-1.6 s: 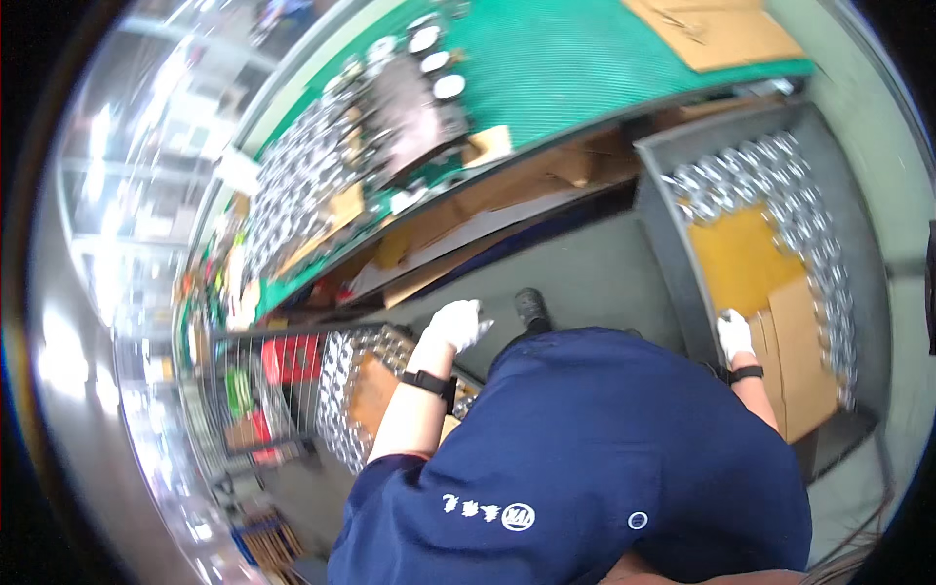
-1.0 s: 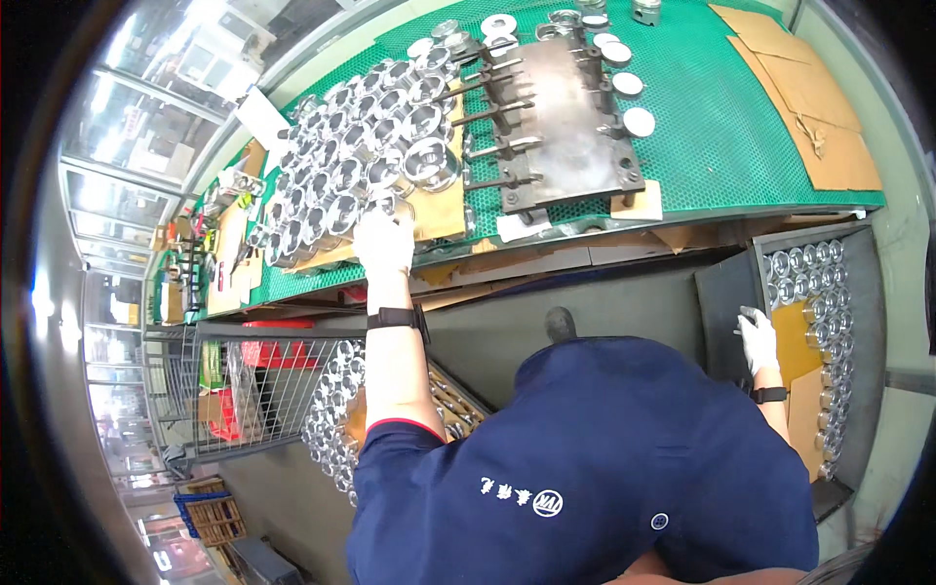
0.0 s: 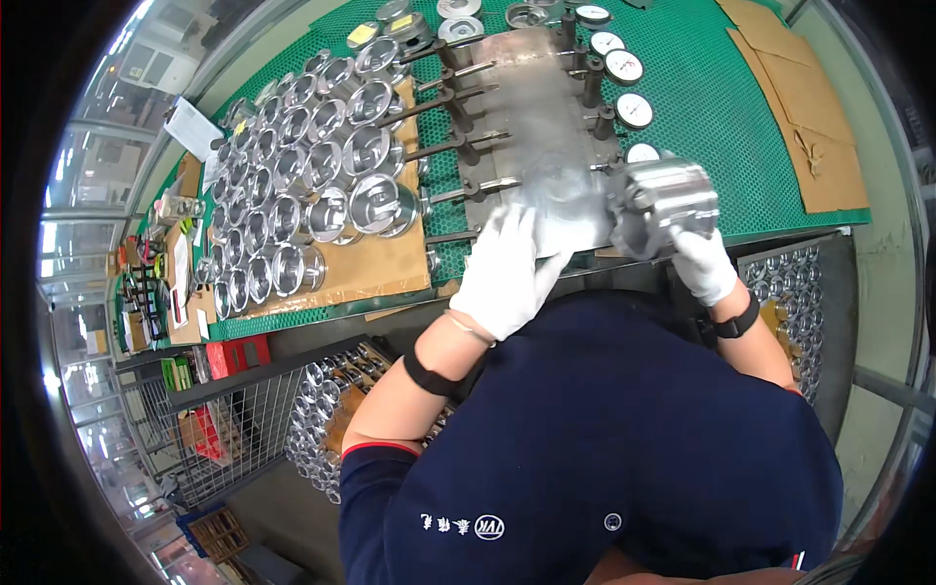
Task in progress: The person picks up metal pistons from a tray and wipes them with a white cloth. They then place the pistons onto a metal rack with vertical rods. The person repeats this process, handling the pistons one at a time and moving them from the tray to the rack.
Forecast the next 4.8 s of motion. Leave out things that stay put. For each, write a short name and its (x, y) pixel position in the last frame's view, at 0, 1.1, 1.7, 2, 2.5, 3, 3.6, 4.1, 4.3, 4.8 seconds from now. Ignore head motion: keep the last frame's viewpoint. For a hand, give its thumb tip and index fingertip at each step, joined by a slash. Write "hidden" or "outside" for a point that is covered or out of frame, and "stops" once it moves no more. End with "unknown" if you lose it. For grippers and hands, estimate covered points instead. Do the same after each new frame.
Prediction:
machined silver piston: (661, 206) (674, 219) (569, 196) (556, 194) (557, 192) (560, 171) (560, 168) (560, 167) (562, 171) (705, 82)
left hand: (566, 253)/(529, 211) (577, 269)/(584, 239) (483, 213)/(475, 182) (481, 216)/(472, 182) (543, 237)/(522, 169) (569, 201)/(541, 136) (566, 197)/(539, 130) (567, 196)/(540, 130) (560, 197)/(542, 139) (414, 198)/(376, 173)
right hand: (668, 234)/(657, 185) (669, 250)/(696, 179) (574, 223)/(562, 152) (564, 223)/(544, 151) (599, 233)/(599, 173) (581, 243)/(592, 194) (583, 238)/(593, 188) (581, 236)/(593, 185) (592, 232)/(600, 167) (713, 97)/(709, 93)

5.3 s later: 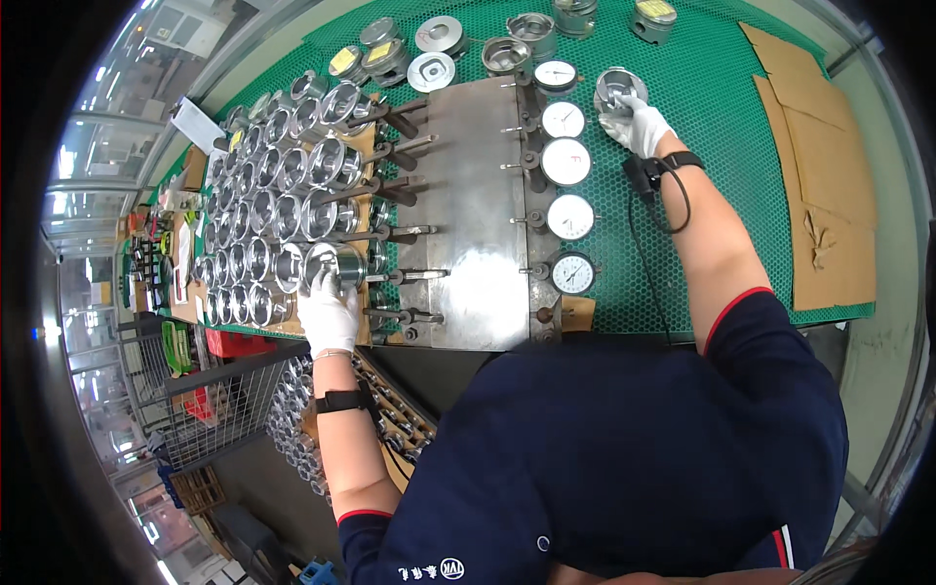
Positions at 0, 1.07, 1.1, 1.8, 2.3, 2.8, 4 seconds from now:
machined silver piston: (333, 268) (486, 310) (489, 308) (485, 270) (485, 265) (483, 264) (663, 100)
left hand: (348, 289)/(331, 272) (443, 332)/(444, 299) (449, 331)/(445, 292) (492, 304)/(462, 232) (489, 295)/(463, 225) (489, 292)/(462, 227) (322, 274)/(299, 266)
right hand: (620, 98)/(606, 104) (490, 342)/(477, 262) (493, 339)/(480, 261) (508, 336)/(533, 277) (504, 336)/(532, 275) (502, 336)/(531, 273) (678, 103)/(665, 111)

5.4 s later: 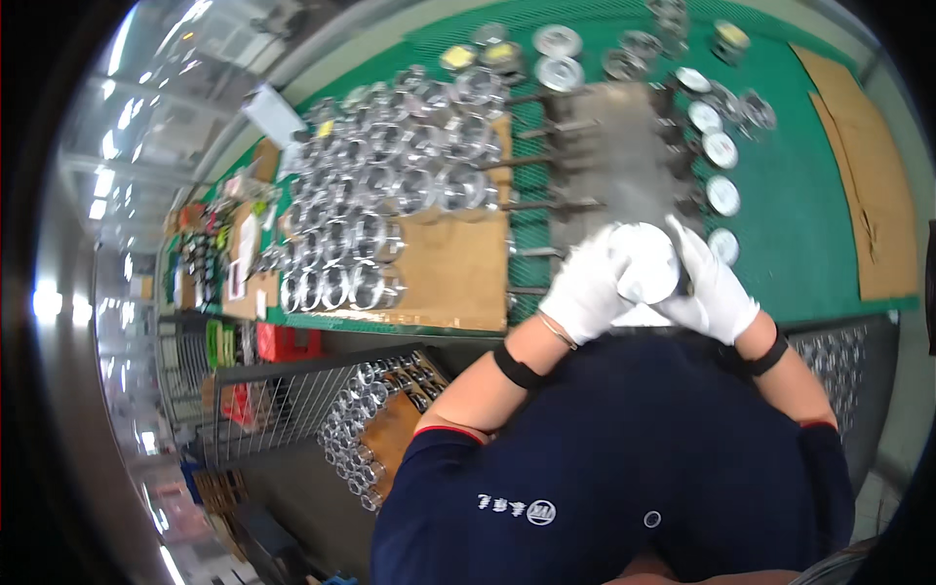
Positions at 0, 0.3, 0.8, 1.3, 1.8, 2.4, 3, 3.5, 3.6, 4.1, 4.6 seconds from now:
machined silver piston: (642, 263) (654, 247) (657, 240) (659, 245) (807, 161) (780, 128) stops
left hand: (641, 291)/(639, 233) (650, 283)/(641, 208) (651, 276)/(639, 199) (650, 274)/(638, 211) (493, 277)/(479, 252) (383, 493)/(369, 486) (366, 487)/(352, 481) (367, 473)/(353, 468) (369, 435)/(352, 432) (368, 278)/(361, 249) (372, 271)/(372, 248)
right hand: (659, 293)/(668, 223) (659, 310)/(670, 263) (657, 309)/(673, 257) (661, 308)/(681, 243) (816, 184)/(811, 176) (795, 141)/(789, 129) (798, 122)/(789, 125) (809, 144)/(800, 151) (810, 153)/(801, 160) (848, 257)/(848, 250) (846, 293)/(835, 289)

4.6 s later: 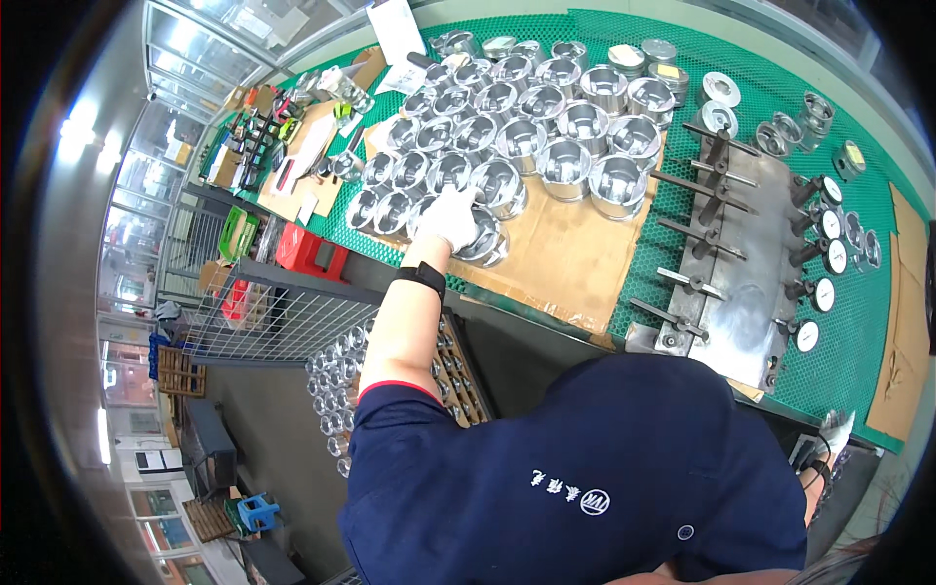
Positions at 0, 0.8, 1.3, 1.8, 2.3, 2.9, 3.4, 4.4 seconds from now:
machined silver piston: (480, 237) (578, 291) (679, 333) (769, 328) (762, 323) (765, 308) (770, 307) (875, 299)
machined silver piston: (429, 221) (513, 269) (519, 272) stops
machined silver piston: (497, 187) (590, 231) stops
machined silver piston: (450, 174) (533, 213) stops
left hand: (469, 222)/(476, 198) (565, 262)/(571, 237) (665, 333)/(647, 278) (739, 365)/(750, 295) (738, 348)/(758, 286) (742, 333)/(762, 269) (751, 319)/(763, 269) (574, 286)/(553, 254)
right hand: (856, 412)/(847, 405) (889, 325)/(883, 316) (785, 316)/(771, 278) (771, 352)/(770, 295) (755, 349)/(782, 295) (739, 372)/(757, 328) (740, 368)/(757, 326) (869, 301)/(864, 295)

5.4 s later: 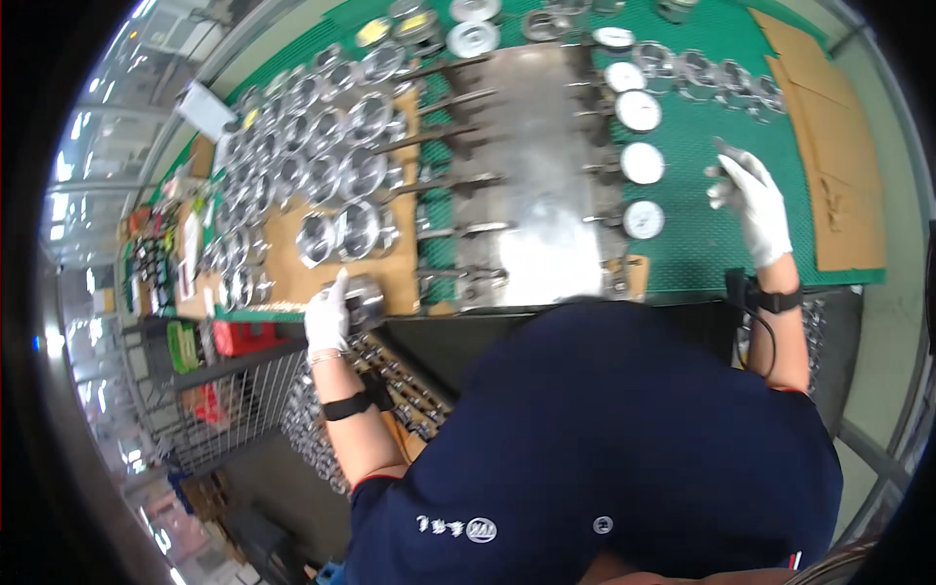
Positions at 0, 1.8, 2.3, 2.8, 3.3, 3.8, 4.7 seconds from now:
machined silver piston: (355, 304) (555, 219) (555, 218) (555, 215) (567, 252) (769, 158) (780, 138)
machined silver piston: (366, 230) (366, 230) (366, 230) (366, 230) (366, 230) (364, 229) (367, 290)
left hand: (344, 285)/(345, 287) (552, 261)/(559, 186) (552, 255)/(544, 175) (549, 250)/(542, 172) (543, 248)/(538, 203) (393, 236)/(356, 209) (356, 267)/(354, 279)
right hand: (721, 161)/(710, 147) (575, 287)/(592, 233) (573, 288)/(587, 235) (574, 285)/(588, 232) (599, 273)/(604, 201) (772, 167)/(764, 167) (756, 153)/(754, 144)

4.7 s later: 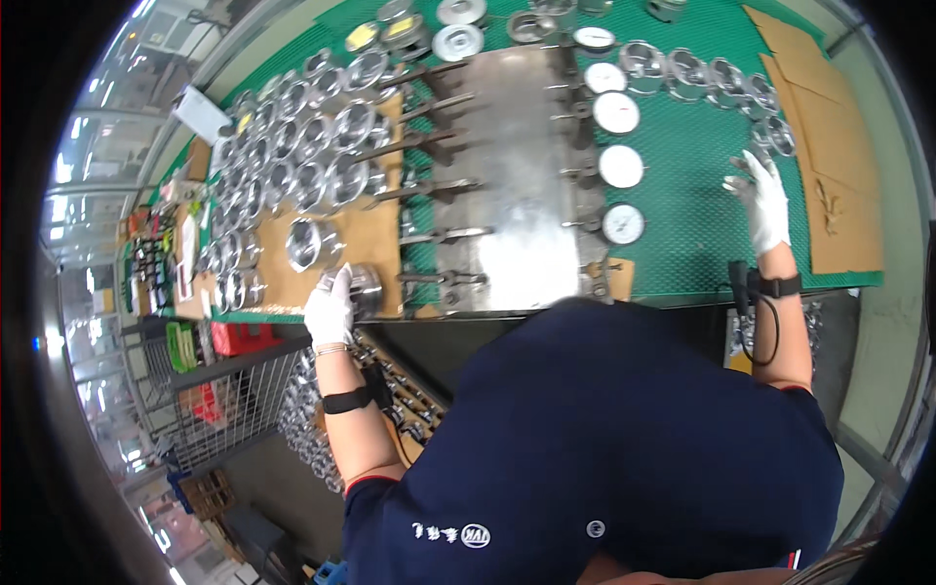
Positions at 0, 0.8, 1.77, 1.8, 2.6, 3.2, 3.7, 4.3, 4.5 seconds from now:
machined silver piston: (355, 292) (516, 259) (529, 222) (529, 222) (660, 217) (739, 128) stops
machined silver piston: (313, 244) (313, 244) (313, 244) (313, 244) (313, 244) (310, 245) (341, 275) (509, 266) (527, 257)
left hand: (343, 270)/(343, 282) (509, 285)/(498, 218) (539, 252)/(510, 175) (539, 252)/(510, 175) (486, 244)/(479, 194) (336, 250)/(305, 237) (350, 251)/(335, 268) (481, 280)/(499, 267) (498, 292)/(488, 236)
right hand: (746, 154)/(745, 145) (531, 285)/(518, 208) (552, 292)/(575, 235) (551, 292)/(574, 235) (688, 221)/(688, 159) (734, 137)/(726, 135) (754, 154)/(757, 146) (523, 316)/(527, 200) (539, 289)/(533, 206)

